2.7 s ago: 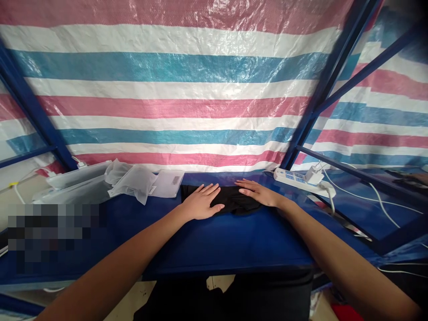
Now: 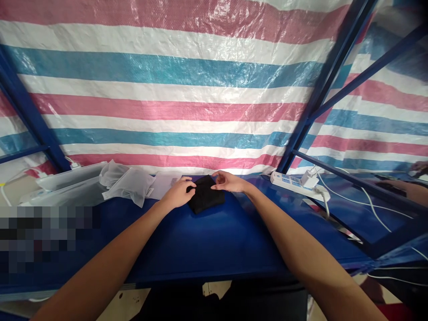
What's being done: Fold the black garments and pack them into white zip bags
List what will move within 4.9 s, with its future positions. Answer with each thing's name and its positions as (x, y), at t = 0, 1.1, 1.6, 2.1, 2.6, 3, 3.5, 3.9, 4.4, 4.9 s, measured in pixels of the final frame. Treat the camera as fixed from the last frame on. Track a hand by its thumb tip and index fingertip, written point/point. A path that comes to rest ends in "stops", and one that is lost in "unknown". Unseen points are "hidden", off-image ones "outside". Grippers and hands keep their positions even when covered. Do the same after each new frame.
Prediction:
black garment: (206, 194) (204, 204) (202, 204) (205, 209) (205, 208) (205, 209) (205, 207) stops
left hand: (195, 189)/(198, 187) (195, 196)/(196, 188) (192, 197)/(198, 201) (207, 197)/(195, 207) (204, 200)/(207, 197) (203, 201)/(209, 198) (205, 199)/(207, 197) (201, 201)/(204, 198) (200, 203)/(208, 196) (206, 199)/(204, 195)
right hand: (211, 187)/(212, 178) (211, 197)/(206, 184) (216, 193)/(209, 195) (214, 199)/(214, 201) (214, 203)/(211, 194) (214, 202)/(210, 197) (213, 203)/(210, 198) (214, 201)/(209, 201) (213, 202)/(205, 195) (216, 203)/(207, 199)

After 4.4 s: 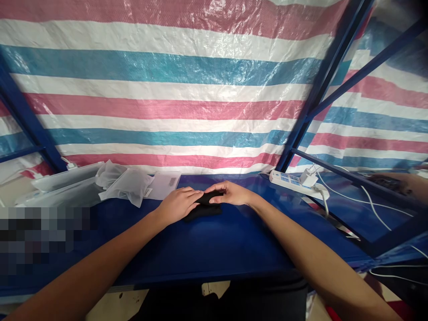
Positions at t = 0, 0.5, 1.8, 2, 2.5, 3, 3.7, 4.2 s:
black garment: (204, 204) (204, 205) (205, 194) (204, 185) (217, 171) (215, 175) (208, 178) (204, 182)
translucent white zip bag: (164, 185) (164, 185) (164, 185) (164, 185) (163, 181) (177, 182) (179, 184) (182, 188)
left hand: (197, 203)/(206, 196) (204, 199)/(202, 195) (203, 207)/(200, 195) (198, 194)/(191, 179) (176, 185)/(177, 188) (182, 186)/(178, 187) (183, 190)/(183, 191) (182, 194)/(188, 179)
right hand: (211, 202)/(203, 195) (214, 203)/(205, 198) (211, 203)/(202, 187) (213, 192)/(207, 177) (223, 175)/(223, 164) (220, 178)/(220, 166) (216, 181)/(213, 169) (208, 189)/(206, 176)

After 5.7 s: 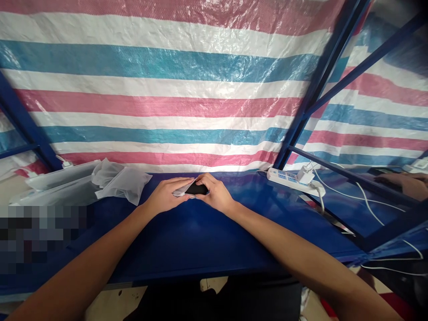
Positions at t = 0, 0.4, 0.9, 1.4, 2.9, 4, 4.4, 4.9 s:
black garment: (197, 189) (194, 186) (190, 184) (193, 178) hidden hidden hidden hidden
translucent white zip bag: (183, 189) (182, 189) (180, 188) (187, 185) (187, 186) (150, 180) (142, 181) (122, 186)
left hand: (192, 196)/(195, 180) (183, 187)/(194, 181) (182, 179)/(186, 180) (185, 183)/(193, 176) (185, 182)/(186, 182) (149, 170)/(153, 158) (142, 175)/(149, 167) (123, 172)/(115, 174)
right hand: (193, 195)/(196, 186) (193, 192)/(190, 181) (193, 204)/(190, 188) (199, 186)/(194, 175) (203, 185)/(202, 179) (205, 179)/(205, 176) (202, 184)/(202, 182) (200, 186)/(200, 186)

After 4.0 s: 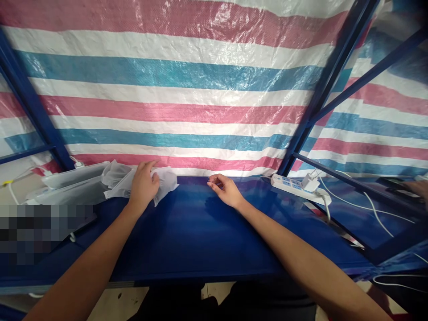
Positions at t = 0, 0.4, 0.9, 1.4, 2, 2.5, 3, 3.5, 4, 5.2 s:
translucent white zip bag: (163, 182) (157, 183) (143, 187) stops
translucent white zip bag: (123, 185) (123, 185) (127, 184) (126, 184) (194, 192) (190, 185) (190, 183) (197, 181) (193, 183) (201, 180)
black garment with orange logo: hidden hidden hidden hidden hidden hidden hidden hidden (198, 185) (212, 177)
left hand: (156, 173)/(160, 161) (149, 178)/(156, 169) (130, 174)/(123, 175) (122, 176)/(126, 165) (188, 193)/(198, 188) (187, 189)/(191, 184) (195, 192)/(197, 193) (178, 184)/(180, 185) (182, 187)/(190, 184) (190, 178)/(189, 189)
right hand: (209, 183)/(209, 181) (206, 188)/(206, 186) (205, 190)/(204, 190) (204, 192)/(204, 191) (203, 196)/(200, 185) (208, 188)/(205, 188) (203, 191)/(203, 194) (218, 178)/(220, 180) (210, 189)/(204, 183) (216, 182)/(215, 184)

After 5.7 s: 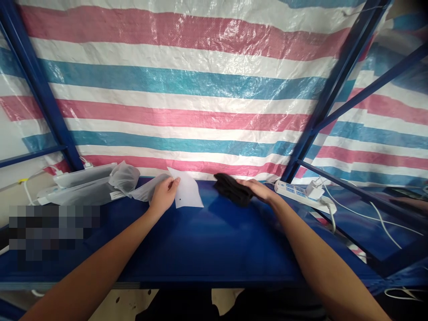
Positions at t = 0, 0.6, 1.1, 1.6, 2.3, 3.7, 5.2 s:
translucent white zip bag: (187, 189) (195, 196) stops
black garment with orange logo: (233, 189) (236, 188) (244, 190) (239, 195) (226, 204) (242, 221) (253, 216)
left hand: (178, 179)/(172, 190) (183, 198)/(187, 184) (186, 200)/(190, 190) (186, 201)/(192, 192) (186, 201)/(192, 193) (204, 207)/(214, 201) (213, 214)/(216, 204)
right hand: (239, 180)/(238, 188) (237, 182)/(239, 174) (243, 180)/(245, 176) (241, 176)/(239, 179) (245, 176)/(234, 181) (242, 206)/(229, 191) (219, 193)/(224, 180)

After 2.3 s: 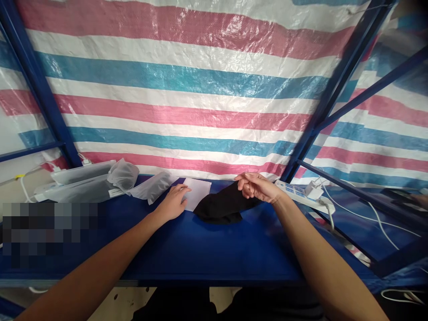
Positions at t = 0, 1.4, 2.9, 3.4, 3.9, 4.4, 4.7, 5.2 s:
translucent white zip bag: (151, 187) (151, 187) (151, 187) (151, 187) (154, 184) (186, 176) (198, 192) (198, 186)
translucent white zip bag: (195, 193) (195, 193) (195, 193) (186, 192) (184, 200) stops
black garment with orange logo: (226, 203) (241, 220) (252, 215) (265, 215) stops
left hand: (185, 199)/(192, 191) (204, 206)/(213, 200) (212, 213)/(216, 202) (198, 200)/(196, 201) (167, 185)/(165, 174) (184, 187)/(197, 183) (205, 210)/(211, 205) (188, 182)/(187, 175)
right hand: (246, 175)/(234, 180) (242, 205)/(229, 190) (219, 192)/(224, 179) (237, 197)/(243, 185) unknown

